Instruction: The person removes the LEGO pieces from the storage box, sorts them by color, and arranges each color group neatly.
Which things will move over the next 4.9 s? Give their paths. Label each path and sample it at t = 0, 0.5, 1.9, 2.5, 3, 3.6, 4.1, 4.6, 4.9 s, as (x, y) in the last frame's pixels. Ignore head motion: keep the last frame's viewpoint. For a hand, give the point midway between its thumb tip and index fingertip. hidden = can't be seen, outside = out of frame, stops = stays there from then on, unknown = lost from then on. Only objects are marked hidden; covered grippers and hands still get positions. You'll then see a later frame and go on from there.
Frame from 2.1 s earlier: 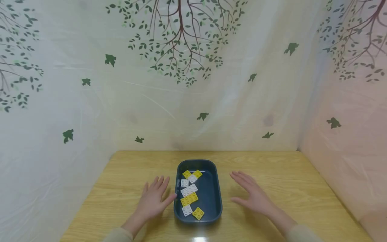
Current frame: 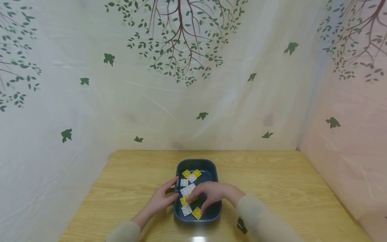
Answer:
yellow square LEGO brick: (197, 213) (197, 213) (197, 214) (197, 214) (195, 210) (200, 193) (215, 182) (227, 178) (229, 179)
right hand: (195, 206) (197, 210) (197, 215) (197, 214) (195, 209) (200, 193) (216, 183) (228, 178) (229, 179)

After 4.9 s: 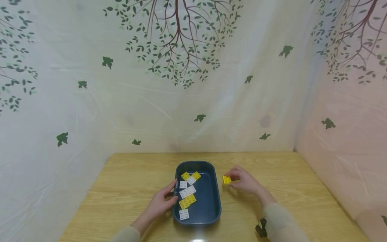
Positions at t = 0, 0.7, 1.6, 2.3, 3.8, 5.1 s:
right hand: (227, 180) (226, 182) (227, 184) (228, 184) (194, 184) (187, 199)

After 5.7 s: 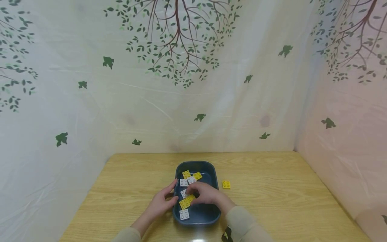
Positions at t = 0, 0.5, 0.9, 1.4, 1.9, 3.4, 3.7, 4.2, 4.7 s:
yellow square LEGO brick: (190, 199) (191, 200) (192, 200) (191, 200) (192, 198) (209, 184) (216, 181) (227, 181) (237, 182)
right hand: (189, 199) (190, 201) (191, 202) (190, 202) (190, 199) (207, 185) (213, 182) (226, 182) (236, 182)

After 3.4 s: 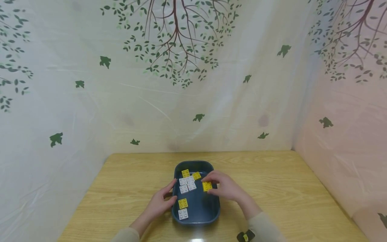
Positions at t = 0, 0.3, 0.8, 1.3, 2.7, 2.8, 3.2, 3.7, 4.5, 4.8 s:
yellow square LEGO brick: (207, 186) (214, 183) (226, 183) (236, 184) stops
right hand: (205, 186) (211, 184) (225, 183) (234, 184) (232, 184) (232, 183) (232, 183) (233, 182) (214, 178) (201, 182)

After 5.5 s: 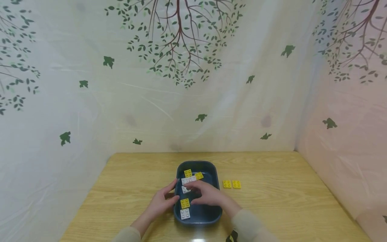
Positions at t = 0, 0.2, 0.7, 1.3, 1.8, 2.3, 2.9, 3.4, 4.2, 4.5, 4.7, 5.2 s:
yellow square LEGO brick: (185, 203) (185, 203) (185, 203) (185, 203) (185, 204) (186, 203) (186, 196) (191, 191) (211, 188) (224, 185) (232, 185) (245, 185)
right hand: (187, 194) (186, 198) (186, 203) (186, 205) (186, 204) (187, 203) (186, 197) (191, 190) (212, 188) (226, 186) (234, 185) (248, 186)

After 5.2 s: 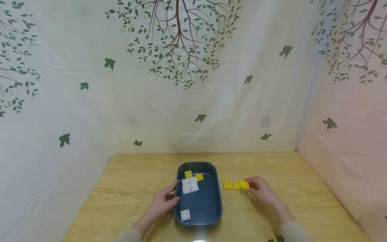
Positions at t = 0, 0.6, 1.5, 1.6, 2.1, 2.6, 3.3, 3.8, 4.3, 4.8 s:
right hand: (247, 185) (248, 186) (247, 186) (247, 185) (247, 178) (245, 182) (246, 181) (234, 174) (208, 172) (196, 174)

